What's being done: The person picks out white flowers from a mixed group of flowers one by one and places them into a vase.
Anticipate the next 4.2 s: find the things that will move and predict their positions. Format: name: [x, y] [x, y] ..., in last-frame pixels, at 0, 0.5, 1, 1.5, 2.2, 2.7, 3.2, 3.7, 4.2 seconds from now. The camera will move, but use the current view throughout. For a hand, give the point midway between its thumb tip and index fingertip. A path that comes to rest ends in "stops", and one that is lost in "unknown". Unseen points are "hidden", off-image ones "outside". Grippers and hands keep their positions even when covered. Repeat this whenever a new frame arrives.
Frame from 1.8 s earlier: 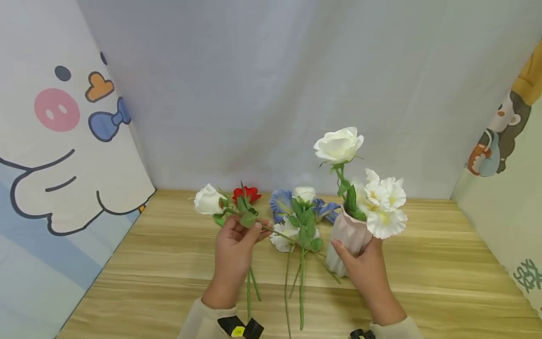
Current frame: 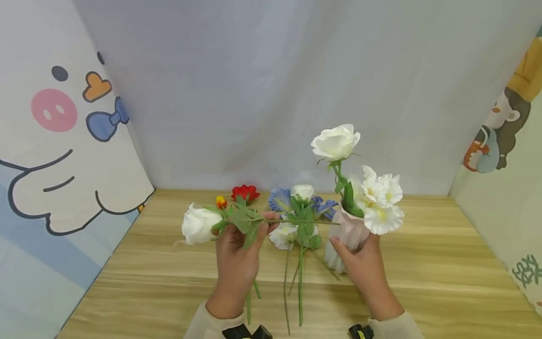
small white rose with dark leaves: [202, 225] [198, 219] [214, 204] [239, 173] [287, 166] [308, 167] [315, 153] [319, 145] [339, 155]
left hand: [265, 216] [264, 206] [277, 200] [290, 189] [318, 188] [328, 189] [331, 185] [330, 179] [339, 183]

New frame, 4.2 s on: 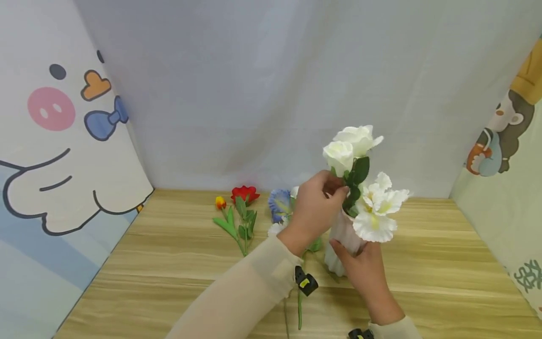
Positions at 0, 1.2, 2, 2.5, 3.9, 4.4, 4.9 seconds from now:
small white rose with dark leaves: [339, 157] [339, 171] stops
left hand: [339, 186] [314, 200] [300, 244] [300, 248] [308, 256] [311, 257] [309, 249]

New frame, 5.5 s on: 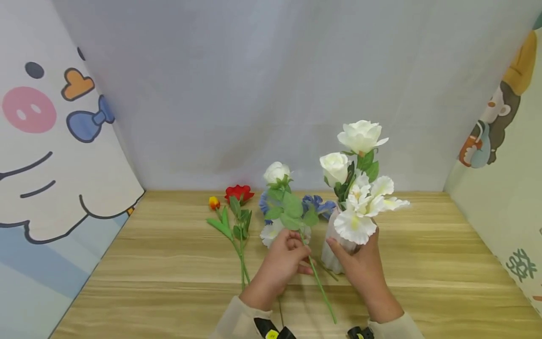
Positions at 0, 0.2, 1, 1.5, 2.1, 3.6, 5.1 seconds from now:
long-stemmed white rose: [277, 174] [265, 169] [196, 166] [170, 181] [151, 209] [182, 147] [277, 143]
left hand: [302, 237] [297, 235] [277, 218] [269, 213] [267, 211] [302, 186] [330, 193]

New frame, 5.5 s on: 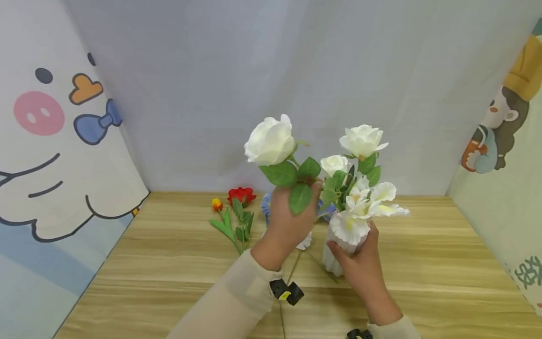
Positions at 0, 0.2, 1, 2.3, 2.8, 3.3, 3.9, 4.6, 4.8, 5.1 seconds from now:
long-stemmed white rose: [270, 141] [285, 142] [318, 150] [324, 156] stops
white iris with thin stem: [303, 241] [303, 241] [303, 241] [303, 241] [303, 241] [303, 241] [303, 241] [287, 233] stops
left hand: [317, 183] [320, 186] [329, 196] [327, 199] [306, 215] [281, 235] [279, 242] [277, 251] [275, 253] [273, 255]

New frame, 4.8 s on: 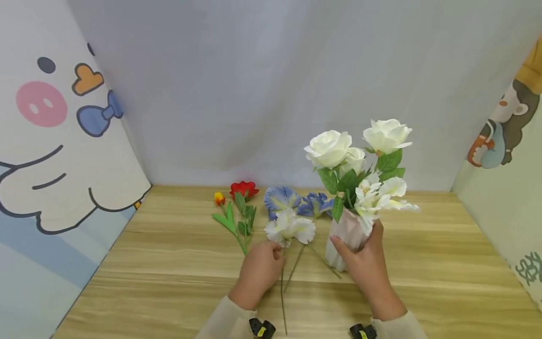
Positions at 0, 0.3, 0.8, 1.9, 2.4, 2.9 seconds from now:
white iris with thin stem: [290, 227] [288, 227] [288, 227] [272, 193] [265, 198] hidden
left hand: [277, 248] [276, 250] [276, 250] [277, 229] unknown

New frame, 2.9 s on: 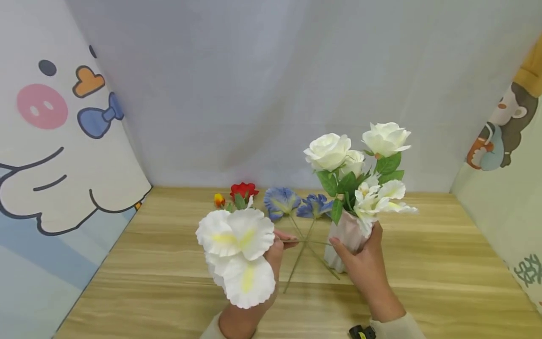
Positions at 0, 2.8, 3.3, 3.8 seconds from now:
white iris with thin stem: [238, 254] hidden [337, 204] hidden

